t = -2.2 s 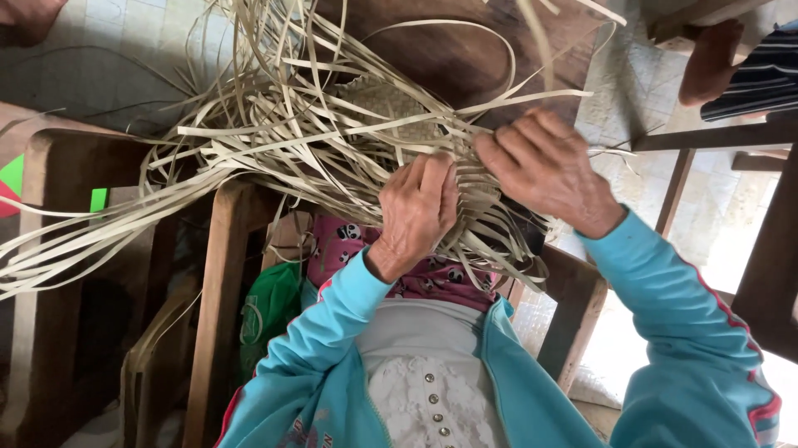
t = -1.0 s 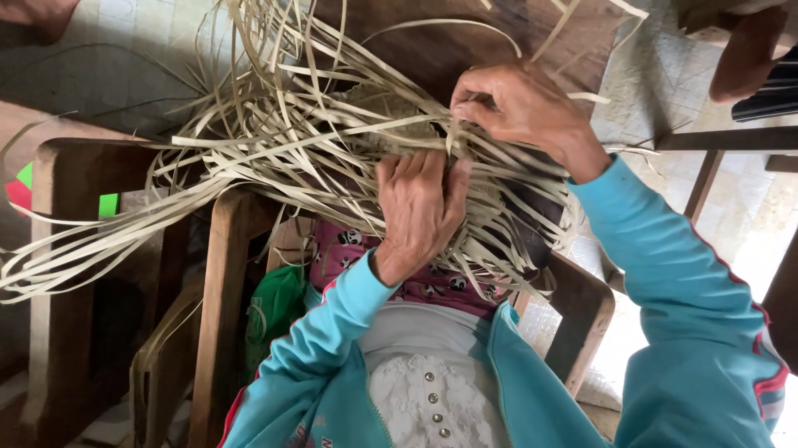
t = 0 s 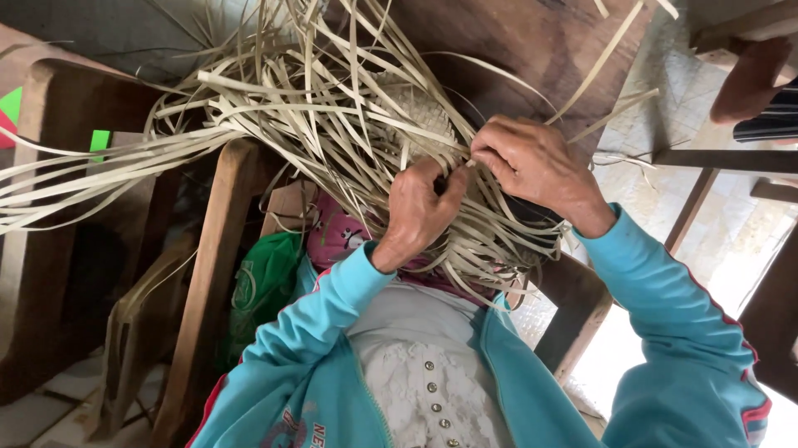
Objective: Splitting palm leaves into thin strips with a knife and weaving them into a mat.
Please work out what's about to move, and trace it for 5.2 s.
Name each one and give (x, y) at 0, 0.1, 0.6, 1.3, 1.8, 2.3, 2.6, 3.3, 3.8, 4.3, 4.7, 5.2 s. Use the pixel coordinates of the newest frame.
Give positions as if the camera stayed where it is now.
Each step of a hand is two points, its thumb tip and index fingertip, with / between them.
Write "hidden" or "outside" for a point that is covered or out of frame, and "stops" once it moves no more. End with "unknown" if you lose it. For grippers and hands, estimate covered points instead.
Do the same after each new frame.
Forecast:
partly woven palm leaf mat: (405, 139) (405, 140) (412, 139) (413, 137) (412, 135) (416, 133) stops
left hand: (456, 171)/(440, 197) (455, 172)/(442, 196) (462, 176)/(456, 182) (451, 162)/(465, 162) (463, 165)/(459, 172) (469, 161)/(464, 162) (474, 167)/(466, 169) (487, 168)/(477, 168) (484, 168)/(478, 165) (486, 164)/(482, 162) (485, 161)/(480, 161) (482, 157)/(472, 175)
right hand: (474, 157)/(477, 155) (476, 157)/(478, 156) (467, 161)/(467, 152) (483, 177)/(479, 174) (490, 180)/(492, 180) (493, 181)/(502, 176) (495, 167)/(495, 172) (495, 146)/(494, 144) (490, 146)/(497, 150) (494, 144)/(497, 139) (496, 142)/(493, 134) (493, 149)/(501, 143)

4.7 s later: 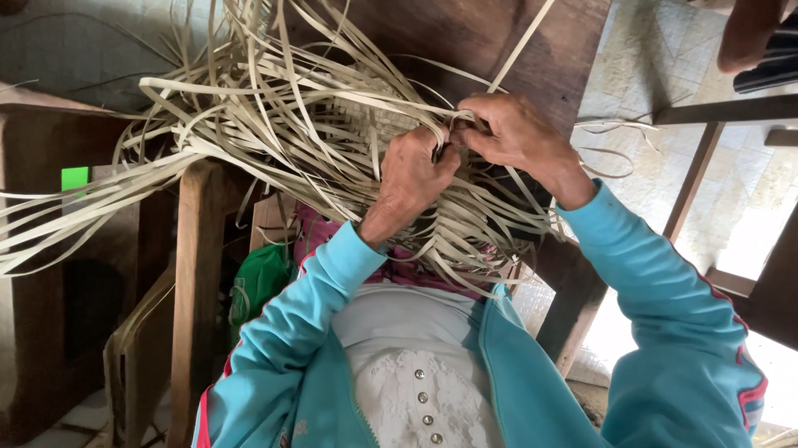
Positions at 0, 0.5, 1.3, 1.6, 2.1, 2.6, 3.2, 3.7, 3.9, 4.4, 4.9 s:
partly woven palm leaf mat: (380, 128) (381, 130) (382, 132) (381, 135) (384, 136) (384, 134) (386, 134) (396, 145) stops
left hand: (455, 152)/(450, 152) (451, 148)/(444, 168) (457, 148)/(456, 158) (458, 146)/(450, 161) (468, 162)/(453, 168) (466, 128)/(468, 122) (470, 139)/(470, 146) (427, 90)/(441, 84) (382, 34)/(370, 52) (333, 7)/(335, 18) (307, 7)/(308, 21)
right hand: (463, 131)/(458, 123) (459, 140)/(466, 132) (455, 160)/(467, 155) (487, 153)/(495, 153) (482, 139)/(489, 155) (492, 129)/(511, 132) (477, 179)/(482, 161) (505, 181)/(481, 153) (529, 200)/(502, 172) (548, 229)/(566, 199) (621, 202)/(651, 170)

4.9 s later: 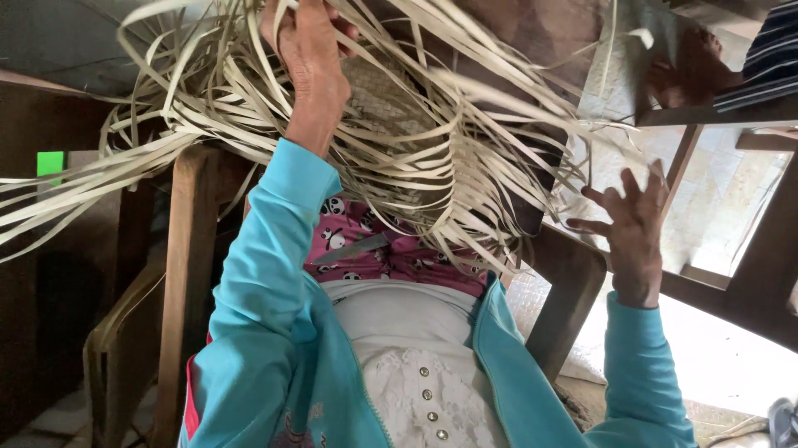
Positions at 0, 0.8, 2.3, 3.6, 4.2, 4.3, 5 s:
partly woven palm leaf mat: (405, 131) (398, 117) (388, 126) (388, 134) (386, 137) (386, 134) (392, 130)
left hand: outside/(312, 1) outside (435, 148)/(430, 157) (447, 162)/(449, 162) (440, 168)/(441, 166) (443, 166)/(446, 158) (448, 154)/(448, 155)
right hand: (618, 193)/(647, 162) (520, 176)/(494, 163) (435, 139)/(450, 136) (461, 170)/(461, 179) (471, 137)/(472, 151) (463, 138)/(472, 142) (485, 177)/(498, 172)

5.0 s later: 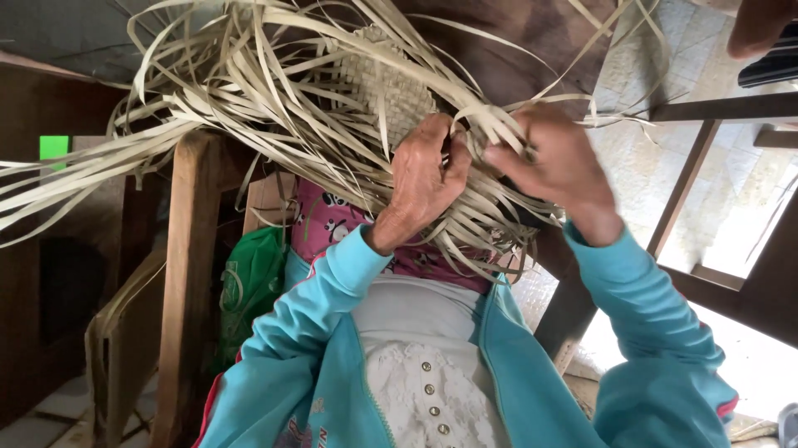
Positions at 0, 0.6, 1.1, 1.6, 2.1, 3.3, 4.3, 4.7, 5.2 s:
partly woven palm leaf mat: (399, 118) (397, 121) (398, 126) (402, 120) (385, 114) (387, 136) stops
small knife with purple handle: hidden hidden hidden hidden hidden (346, 254) (356, 278) (372, 298) (362, 304)
single palm leaf strip: hidden hidden hidden hidden hidden hidden hidden (128, 154) (108, 181)
left hand: (456, 144)/(456, 145) (459, 152)/(463, 151) (449, 157)/(461, 157) (466, 144)/(459, 157) (463, 107)/(459, 109) (129, 108)/(124, 119) (163, 124)/(160, 126) (171, 130)/(171, 158) (153, 189)/(156, 191)
right hand: (494, 168)/(508, 164) (475, 156)/(469, 158) (510, 136)/(520, 170) outside/(791, 70) (494, 178)/(471, 150) (445, 264)/(439, 248) (378, 278)/(384, 281) (367, 291)/(397, 295) (350, 310)/(357, 315)

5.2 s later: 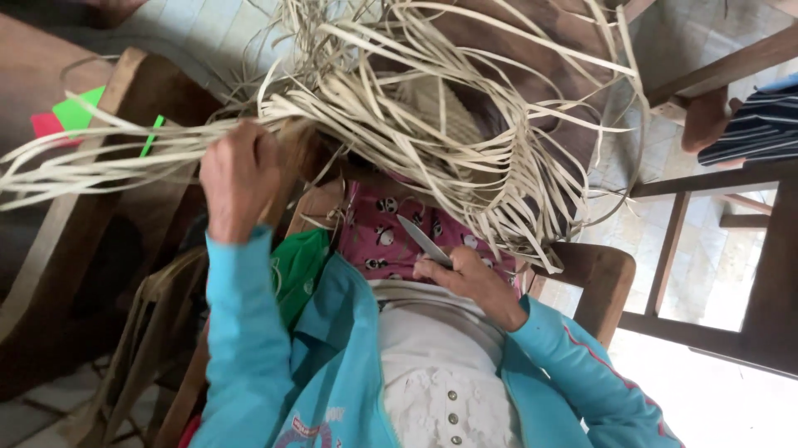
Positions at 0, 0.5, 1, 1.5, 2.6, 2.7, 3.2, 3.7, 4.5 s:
small knife with purple handle: (433, 249) (468, 241) (475, 169) (472, 160) (437, 227) (445, 232) (477, 250) (473, 267) (485, 261)
single palm leaf strip: (237, 129) (214, 243) (95, 204) (327, 175) (378, 189) (381, 194) (397, 196) (408, 200) (415, 210)
left hand: (268, 142)/(265, 148) (391, 270)/(399, 279) (184, 121)/(184, 132) (369, 211)/(357, 202) (407, 202)/(409, 211) (397, 201)/(400, 214) (413, 220)/(408, 214) (427, 223)/(426, 212) (427, 226)/(417, 233)
right hand: (415, 264)/(415, 277) (433, 258)/(419, 261) (455, 180)/(455, 163) (452, 181)/(446, 174) (413, 234)/(418, 252) (416, 239)/(426, 261) (456, 251)/(460, 243) (461, 246)/(466, 238) (469, 238)/(468, 234)

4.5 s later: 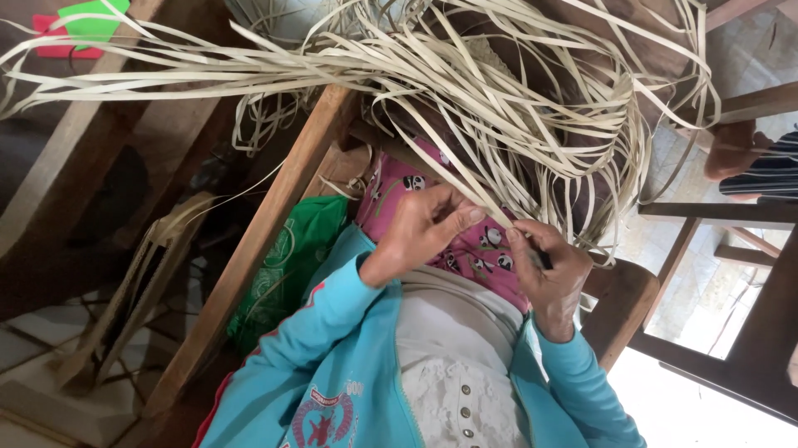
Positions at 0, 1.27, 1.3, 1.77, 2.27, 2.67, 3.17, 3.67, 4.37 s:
small knife with purple handle: (536, 258) hidden hidden (695, 184) (636, 166) (582, 150) (579, 130) (603, 169) (632, 146)
single palm leaf strip: (468, 193) (564, 85) (566, 82) (590, 157) (479, 65) (561, 150) (554, 133) (540, 114) (586, 143)
left hand: (485, 212)/(469, 218) (368, 5)/(368, 19) (389, 11)/(388, 26) (550, 134)/(550, 138) (418, 47)/(428, 62) (572, 146)/(563, 154) (559, 125)/(565, 131) (520, 92)/(524, 91) (583, 145)/(604, 139)
right hand: (516, 231)/(516, 227) (793, 321)/(755, 311) (793, 321)/(755, 311) (665, 195)/(660, 221) outside/(787, 200) (570, 178)/(554, 223) (568, 147)/(545, 186) (601, 172)/(569, 206) (604, 152)/(603, 147)

